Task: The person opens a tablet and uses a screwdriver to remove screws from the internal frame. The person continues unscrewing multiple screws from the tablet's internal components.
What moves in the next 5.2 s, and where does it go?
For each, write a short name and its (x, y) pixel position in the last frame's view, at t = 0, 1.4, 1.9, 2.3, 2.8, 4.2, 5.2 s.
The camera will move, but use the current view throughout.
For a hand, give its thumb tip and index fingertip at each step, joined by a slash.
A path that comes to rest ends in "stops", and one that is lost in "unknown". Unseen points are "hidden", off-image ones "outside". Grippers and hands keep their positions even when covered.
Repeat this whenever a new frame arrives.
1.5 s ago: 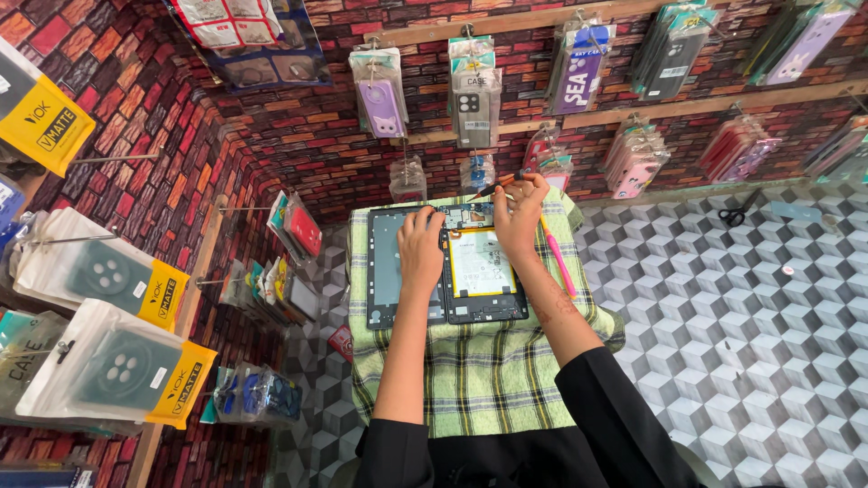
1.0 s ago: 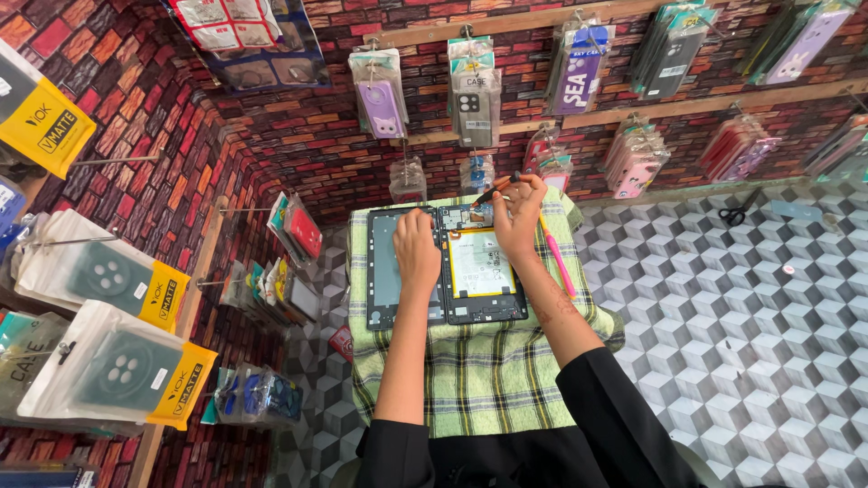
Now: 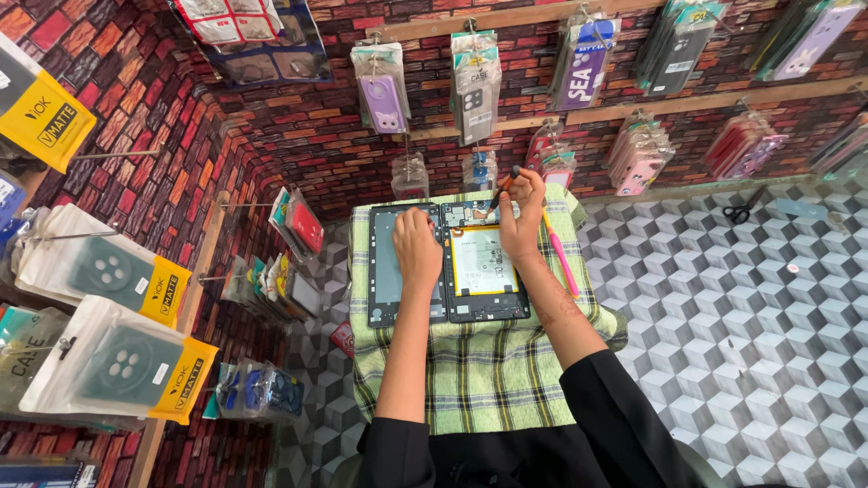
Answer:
left hand: (429, 226)/(427, 221) (455, 227)/(434, 222) (451, 222)/(435, 221) (453, 226)/(435, 223) (442, 224)/(442, 216) (469, 240)/(471, 222) (473, 240)/(477, 222)
right hand: (503, 194)/(522, 170) (497, 195)/(509, 167) (493, 198)/(503, 175) (484, 203)/(493, 183) (490, 198)/(502, 174) (488, 201)/(503, 176) (507, 206)/(516, 169)

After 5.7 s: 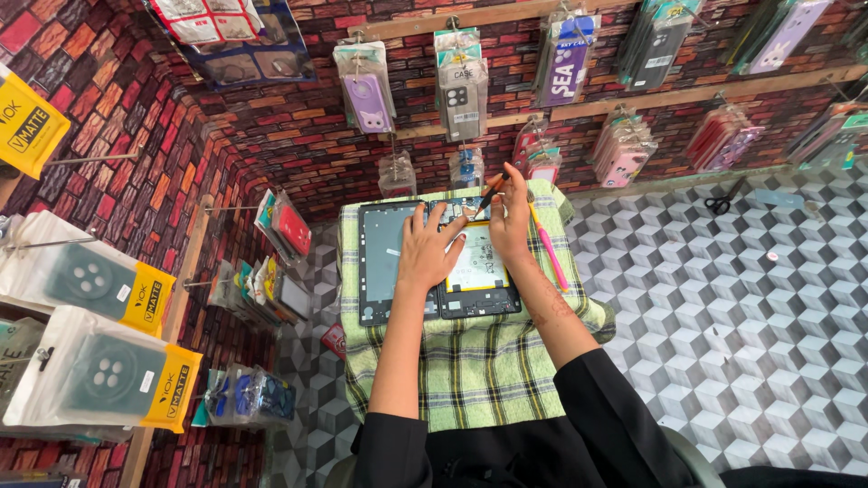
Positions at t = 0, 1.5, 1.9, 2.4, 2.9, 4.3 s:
left hand: (461, 237)/(465, 219) (433, 221)/(432, 198) (391, 227)/(390, 209) (405, 230)/(409, 222) (416, 229)/(411, 223) (406, 224)/(407, 227)
right hand: (497, 199)/(506, 165) (483, 201)/(497, 168) (485, 199)/(508, 166) (478, 202)/(502, 170) (486, 197)/(505, 170) (486, 197)/(505, 169)

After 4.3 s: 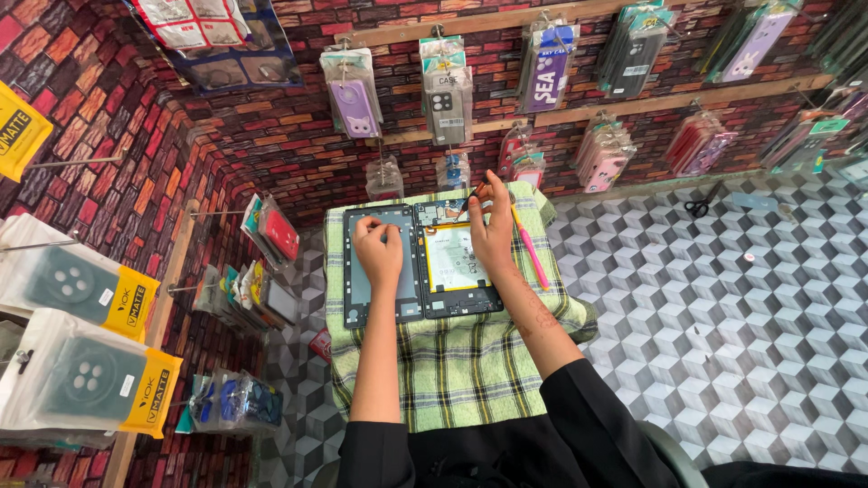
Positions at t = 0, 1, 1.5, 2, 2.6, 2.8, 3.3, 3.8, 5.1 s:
left hand: (393, 226)/(393, 229) (406, 231)/(405, 228) (402, 228)/(401, 225) (401, 227)/(400, 225) (399, 226)/(398, 225) (399, 227)/(398, 224) (398, 227)/(399, 225) (399, 227)/(398, 224) (433, 244)/(422, 226)
right hand: (471, 200)/(490, 172) (465, 204)/(485, 176) (473, 202)/(490, 174) (469, 209)/(474, 183) (463, 209)/(470, 184) (460, 215)/(472, 187) (456, 213)/(470, 183) (469, 205)/(475, 177) (461, 213)/(491, 181)

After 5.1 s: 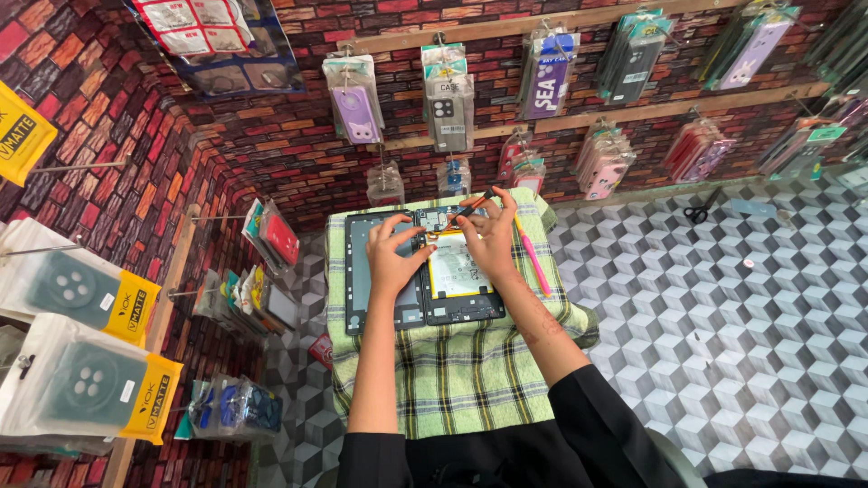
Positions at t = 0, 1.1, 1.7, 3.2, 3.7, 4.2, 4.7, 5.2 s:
small black and orange screwdriver: (472, 206) (499, 193) (470, 185) (480, 188) (460, 190) stops
left hand: (434, 250)/(423, 232) (399, 234)/(398, 228) (401, 239)/(396, 232) stops
right hand: (462, 219)/(491, 188) (488, 199)/(520, 181) (457, 192)/(493, 162) (466, 193)/(506, 166) (451, 201)/(475, 168) (451, 201)/(474, 169) stops

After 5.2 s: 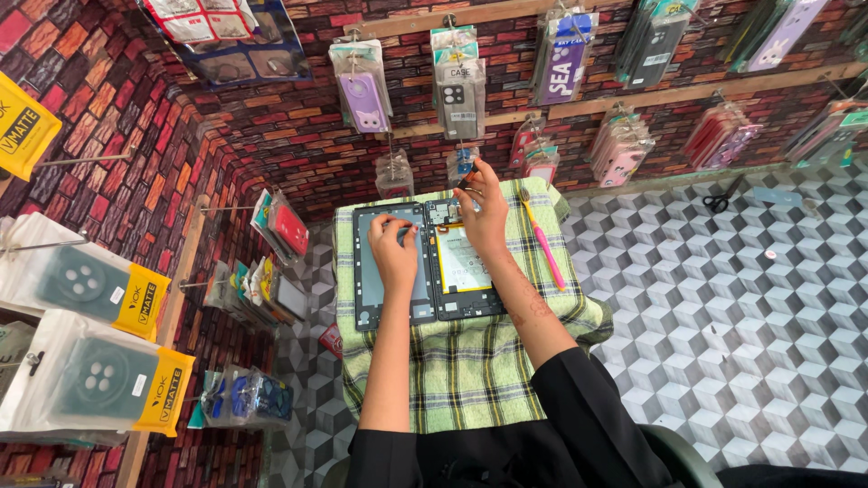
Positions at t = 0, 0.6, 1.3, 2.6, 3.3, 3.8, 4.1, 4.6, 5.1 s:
left hand: (413, 228)/(410, 228) (413, 228)/(409, 229) (407, 230)/(407, 227) (408, 239)/(406, 236) (400, 235)/(399, 234) (405, 232)/(391, 232) (409, 233)/(398, 237) (396, 234)/(390, 234) (412, 248)/(402, 243)

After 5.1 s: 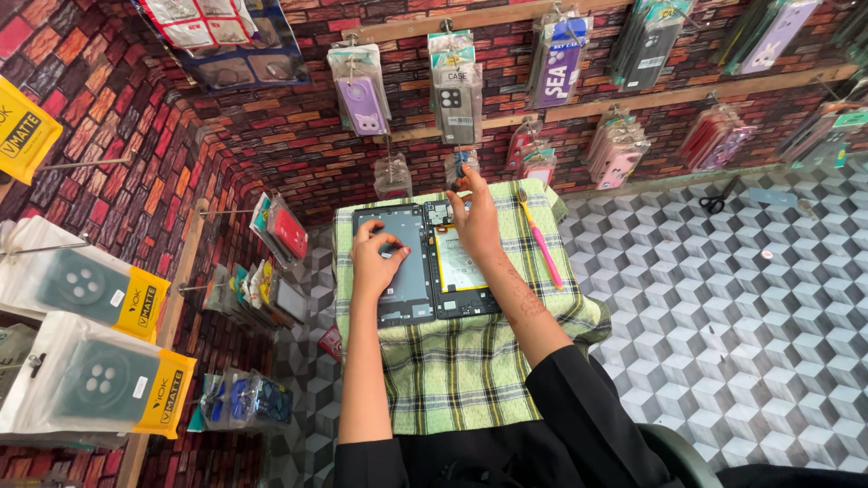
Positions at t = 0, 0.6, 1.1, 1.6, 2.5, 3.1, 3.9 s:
left hand: (409, 251)/(399, 247) (406, 224)/(403, 224) stops

